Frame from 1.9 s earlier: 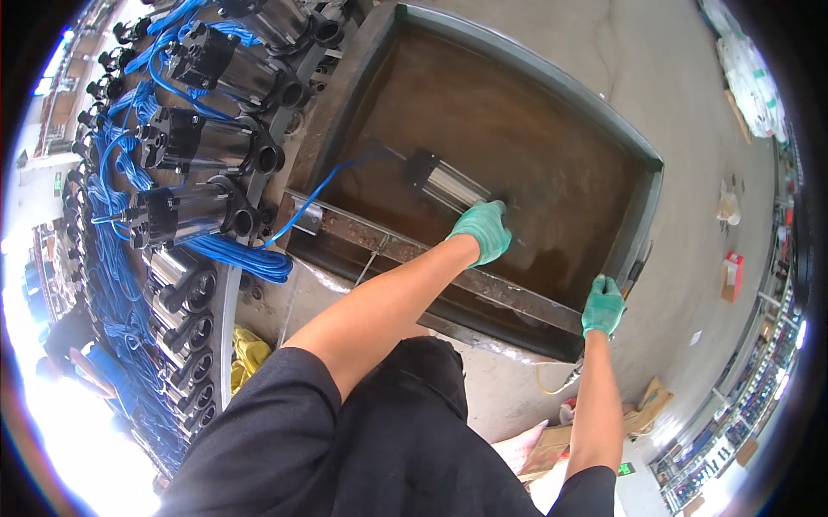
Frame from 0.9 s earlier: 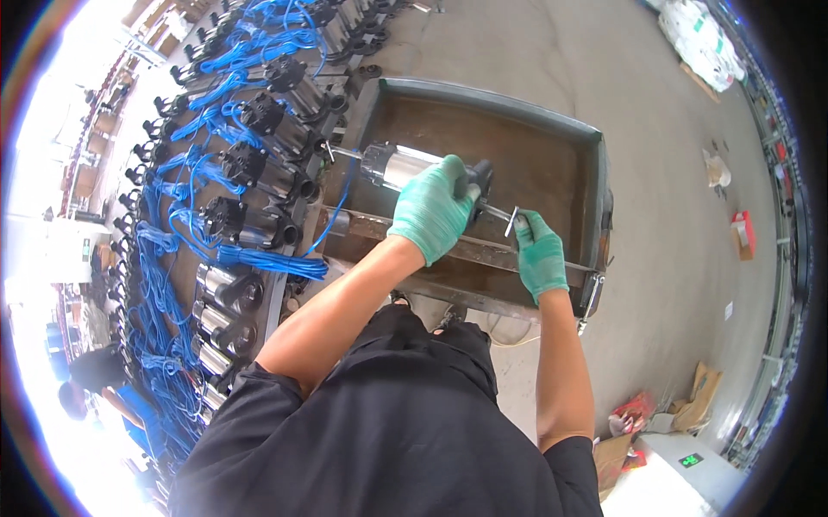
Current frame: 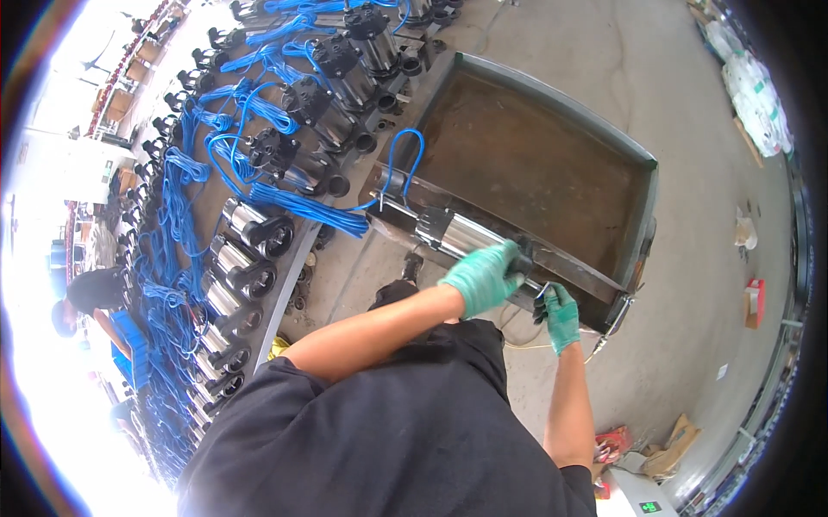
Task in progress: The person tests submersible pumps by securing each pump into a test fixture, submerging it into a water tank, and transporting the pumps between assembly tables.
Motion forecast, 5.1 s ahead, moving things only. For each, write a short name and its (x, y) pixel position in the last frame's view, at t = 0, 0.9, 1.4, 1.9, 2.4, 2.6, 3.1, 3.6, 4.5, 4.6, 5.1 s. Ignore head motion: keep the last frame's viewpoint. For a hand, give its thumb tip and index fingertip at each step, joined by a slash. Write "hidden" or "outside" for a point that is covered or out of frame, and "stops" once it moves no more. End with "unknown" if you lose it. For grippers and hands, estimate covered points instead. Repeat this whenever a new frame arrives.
metal T-handle test rod: (393, 204) (403, 217) (404, 219) (402, 216) (417, 219) (416, 221) (412, 216) (415, 224) (405, 217) stops
left hand: (510, 270)/(507, 255) (401, 198)/(393, 213) (402, 201)/(402, 209) (383, 227)/(398, 206) (393, 226)/(407, 209) (392, 223)/(405, 207) (393, 223)/(406, 208) (389, 227)/(407, 212) (392, 213)/(400, 201) (397, 206)/(403, 207) (394, 201)/(399, 206)
right hand: (547, 287)/(540, 286) (512, 256)/(516, 247) (514, 254)/(517, 245) (508, 260)/(513, 261) (404, 360)/(416, 365) (413, 346)/(423, 352) (423, 341)/(435, 347) (437, 353)/(450, 355) (512, 250)/(518, 241) stops

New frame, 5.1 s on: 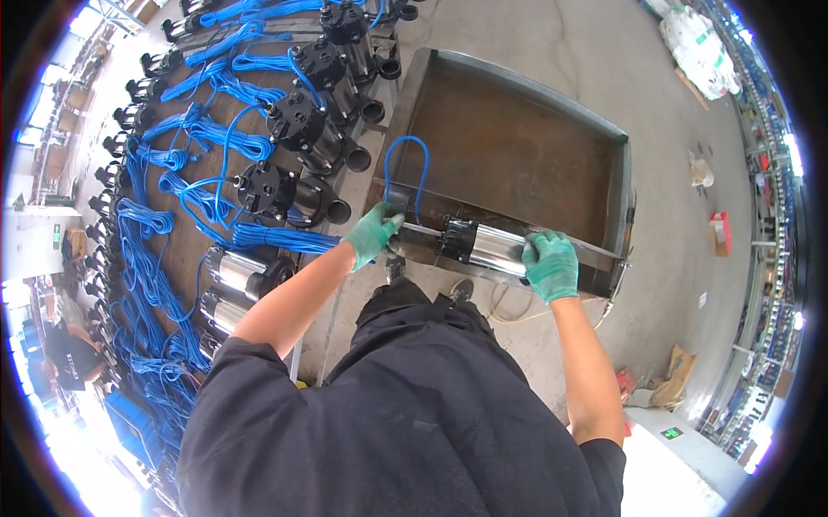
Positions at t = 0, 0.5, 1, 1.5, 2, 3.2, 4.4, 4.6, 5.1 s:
steel and black submersible pump: (497, 248) (496, 249) (495, 247) (493, 249) (493, 246) (484, 241) (480, 242) stops
metal T-handle test rod: (415, 227) (413, 228) (399, 218) (381, 200) (393, 193) stops
metal T-handle test fitting: (563, 277) (563, 277) (563, 277) (563, 277) (563, 277) (547, 270) (534, 267) (538, 266) (615, 272)
left hand: (401, 215)/(403, 218) (397, 210)/(399, 230) (377, 202)/(379, 221) (366, 188)/(369, 204) (442, 252)/(448, 224) (445, 256)/(454, 225) (441, 263)/(449, 228) (439, 261)/(447, 227) (434, 259)/(446, 223)
right hand: (531, 245)/(532, 238) (531, 245)/(533, 238) (530, 244)/(531, 238) (529, 245)/(530, 241) (572, 240)/(575, 240) (546, 258)/(535, 251) (533, 275)/(532, 261) (542, 257)/(539, 249) (611, 274)/(604, 274)

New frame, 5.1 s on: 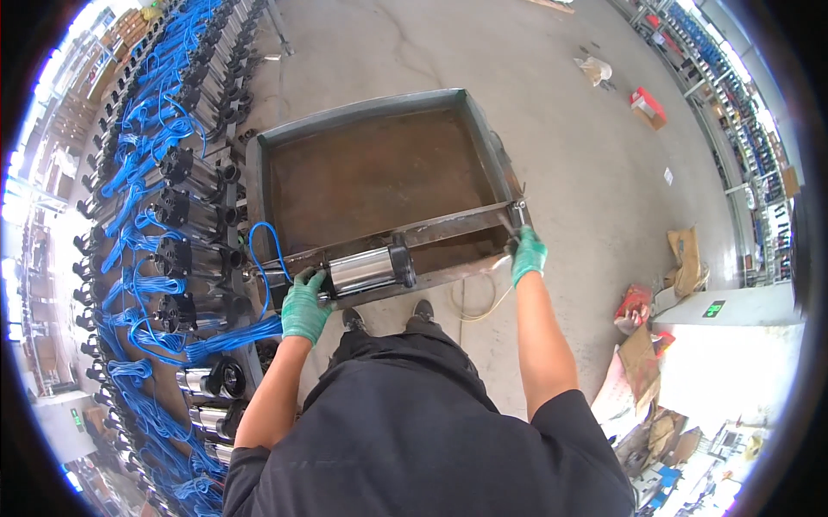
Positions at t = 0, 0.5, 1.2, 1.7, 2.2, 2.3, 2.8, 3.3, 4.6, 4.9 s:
steel and black submersible pump: (364, 270) (382, 267) (406, 261) (444, 247) (450, 246) (448, 246) (395, 232) (361, 277) outside outside
coiled blue cable bundle: (237, 339) (237, 339) (233, 366) (196, 441) (243, 483) (247, 486) outside outside outside outside
left hand: (332, 306)/(323, 272) (274, 338)/(281, 342) (228, 361)/(237, 350) (188, 458)/(179, 435) (255, 494)/(234, 476) (264, 495)/(241, 474) (346, 488)/(319, 477) outside outside outside
right hand: (520, 224)/(515, 227) (461, 234)/(470, 225) (450, 242)/(448, 223) (474, 244)/(466, 231) (477, 247)/(469, 229) (475, 246)/(468, 229) (445, 224)/(430, 215) (400, 257)/(402, 261) outside outside

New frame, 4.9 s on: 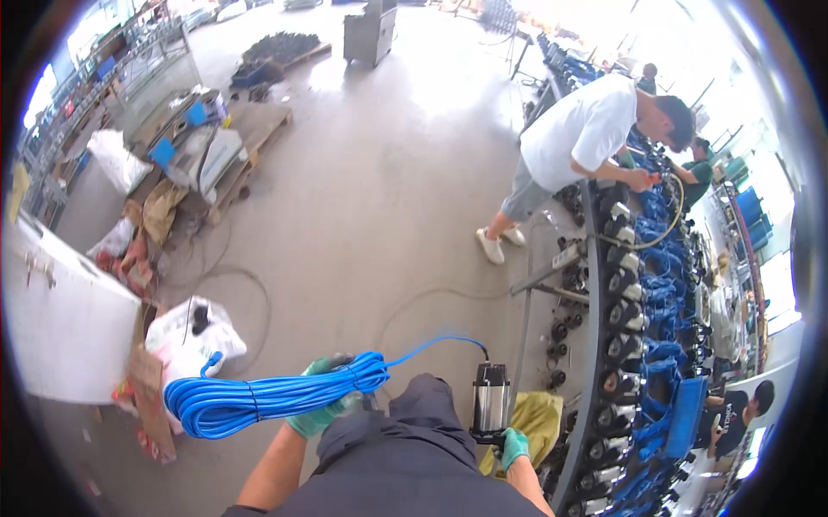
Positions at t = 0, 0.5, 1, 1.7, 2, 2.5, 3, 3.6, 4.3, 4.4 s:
steel and black submersible pump: (490, 403) (473, 244) (479, 140) (514, 67) (542, 63) (567, 71) stops
coiled blue cable bundle: (274, 397) (319, 167) (380, 62) (465, 4) (490, 4) (542, 11) (604, 54) (595, 88) stops
left hand: (360, 397)/(347, 358) (386, 165)/(373, 144) (421, 66)/(418, 55) (471, 10)/(475, 5) (495, 9)/(501, 5) (543, 13)/(551, 10) (594, 52)/(597, 55) (578, 59)/(569, 63) (594, 64)/(590, 69) (588, 76)/(588, 80)
right hand: (505, 431)/(504, 428) (487, 271)/(486, 272) (489, 157)/(486, 159) (512, 77)/(512, 79) (532, 69)/(534, 71) (555, 73)/(560, 75) (561, 72)/(561, 76) (539, 77)/(540, 83) (543, 57)/(546, 62) (540, 58)/(542, 63)

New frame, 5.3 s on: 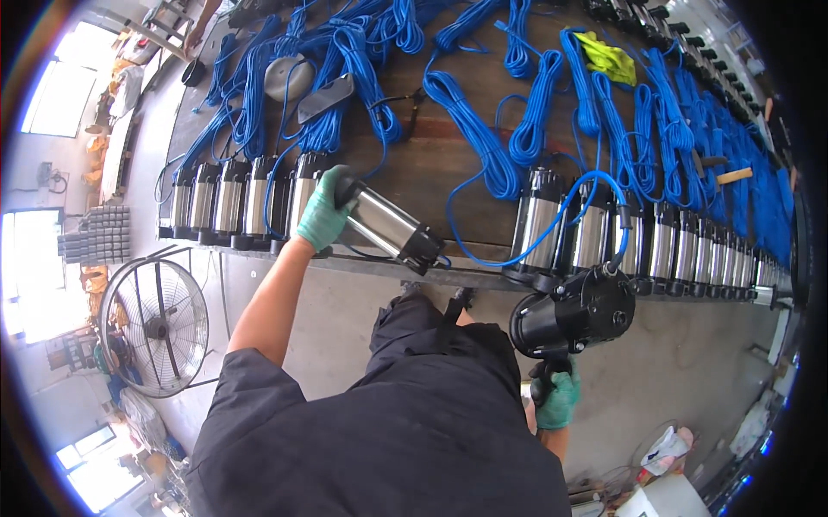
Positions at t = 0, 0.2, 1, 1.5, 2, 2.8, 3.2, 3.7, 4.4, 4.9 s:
steel and black submersible pump: (572, 317) (580, 319) (577, 339) (597, 370) (617, 423) (579, 438) (626, 428) (683, 414) (718, 397) (748, 376)
coiled blue cable bundle: (471, 133) (471, 133) (453, 132) (275, 79) (727, 288) (742, 362) (758, 380) (772, 360) (786, 345) hidden
left hand: (352, 199)/(347, 171) (363, 190)/(362, 160) (474, 151)/(467, 147) (215, 75)/(262, 15) (699, 337)/(721, 283) (724, 378)/(732, 371) (745, 390)/(749, 391) (763, 368)/(768, 362) (779, 354)/(780, 351) (788, 338)/(788, 329)
right hand: (555, 372)/(555, 348) (560, 375)/(561, 351) (563, 394)/(564, 379) (564, 420)/(565, 403) (570, 442)/(568, 433) (560, 432)/(564, 427) (615, 422)/(618, 418) (668, 420)/(670, 417) (709, 398)/(709, 396) (738, 387)/(738, 385)

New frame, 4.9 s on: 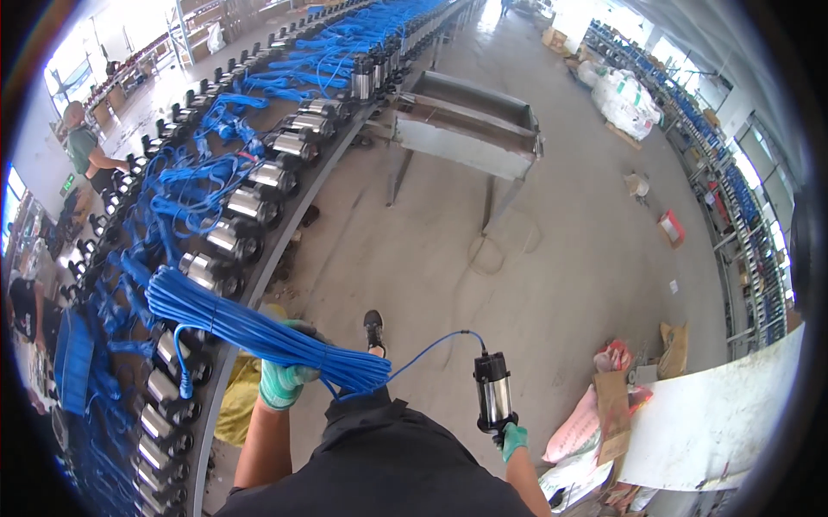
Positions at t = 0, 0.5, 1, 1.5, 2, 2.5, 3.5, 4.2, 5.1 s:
metal T-handle test fitting: hidden hidden hidden hidden hidden hidden (534, 123) (541, 145) (487, 112)
steel and black submersible pump: (493, 392) (508, 236) (462, 129) (457, 140) (460, 135) (456, 134) (453, 123) (441, 134) (440, 131)
coiled blue cable bundle: (265, 336) (319, 126) (350, 76) (357, 86) (347, 104) (351, 107) (355, 99) stops
left hand: (322, 373)/(309, 329) (345, 164)/(342, 150) (367, 90)/(351, 97) (373, 100)/(364, 99) (362, 120)/(349, 119) (380, 131)/(367, 120) (411, 119)/(403, 116) (427, 131)/(412, 124) (428, 127)/(413, 120)
right hand: (505, 426)/(501, 426) (535, 269)/(533, 268) (491, 130)/(492, 132) (485, 130)/(488, 131) (484, 122)/(486, 127) (480, 123)/(483, 128) (474, 114)/(482, 120) (535, 171)/(537, 175) (483, 139)/(481, 144)

